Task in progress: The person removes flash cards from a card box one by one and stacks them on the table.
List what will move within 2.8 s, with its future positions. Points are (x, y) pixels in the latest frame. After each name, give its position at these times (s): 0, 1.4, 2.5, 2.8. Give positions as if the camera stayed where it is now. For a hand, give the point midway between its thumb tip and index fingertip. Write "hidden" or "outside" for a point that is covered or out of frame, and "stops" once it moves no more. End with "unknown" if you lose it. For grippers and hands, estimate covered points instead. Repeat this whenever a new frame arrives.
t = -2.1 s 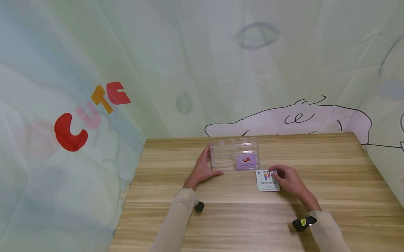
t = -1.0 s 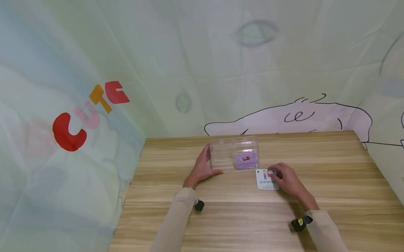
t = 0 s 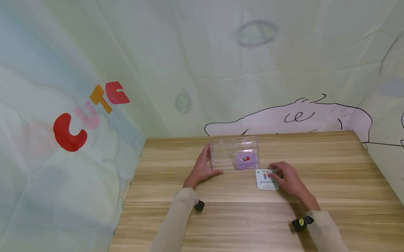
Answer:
right hand: (261, 170) (247, 157) stops

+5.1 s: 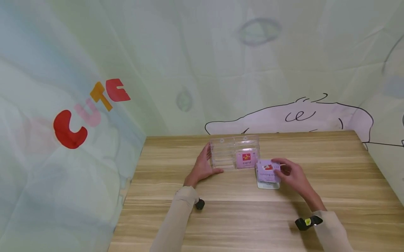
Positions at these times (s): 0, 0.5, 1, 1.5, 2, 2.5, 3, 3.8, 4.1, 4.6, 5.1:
purple flash card: (269, 171) (267, 176) (268, 178) stops
right hand: (264, 166) (262, 170) (262, 171) (261, 172) (261, 173) (261, 173) (261, 174) (262, 170) (259, 164) (248, 159) (246, 159)

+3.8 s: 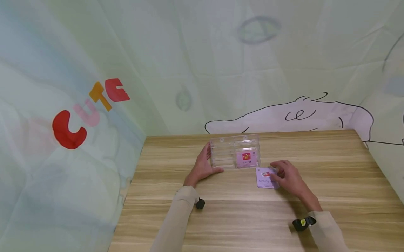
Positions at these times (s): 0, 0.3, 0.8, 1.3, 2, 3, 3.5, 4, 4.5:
pink 'card' flash card: (246, 159) (246, 159) (246, 159) (246, 159) (246, 160) (247, 160) (249, 158) (260, 165) (267, 173)
right hand: (262, 169) (259, 164) (248, 159) (246, 159) (245, 159) (243, 158) (244, 155) (254, 160) (262, 166)

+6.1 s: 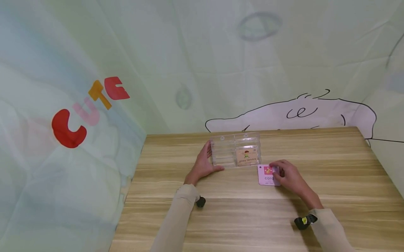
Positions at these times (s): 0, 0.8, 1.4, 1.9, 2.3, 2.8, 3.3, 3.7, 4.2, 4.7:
right hand: (263, 169) (262, 168) (262, 169) (262, 169) (262, 164) (256, 159) (248, 157) stops

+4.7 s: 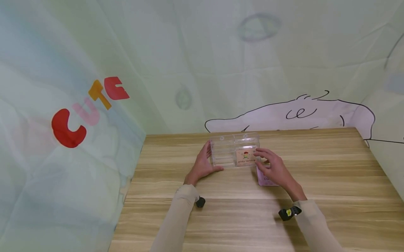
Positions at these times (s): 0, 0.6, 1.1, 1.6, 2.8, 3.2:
peach 'play tennis' flash card: (246, 157) (246, 157) (246, 158) (246, 158) (249, 156) (255, 156)

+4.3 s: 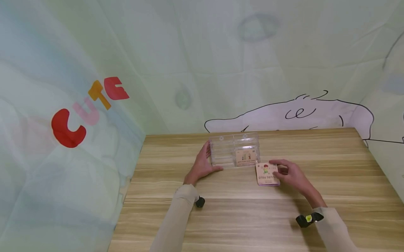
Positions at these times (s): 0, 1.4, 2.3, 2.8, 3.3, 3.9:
right hand: (262, 167) (263, 170) (262, 170) (263, 165) (255, 158) (244, 158)

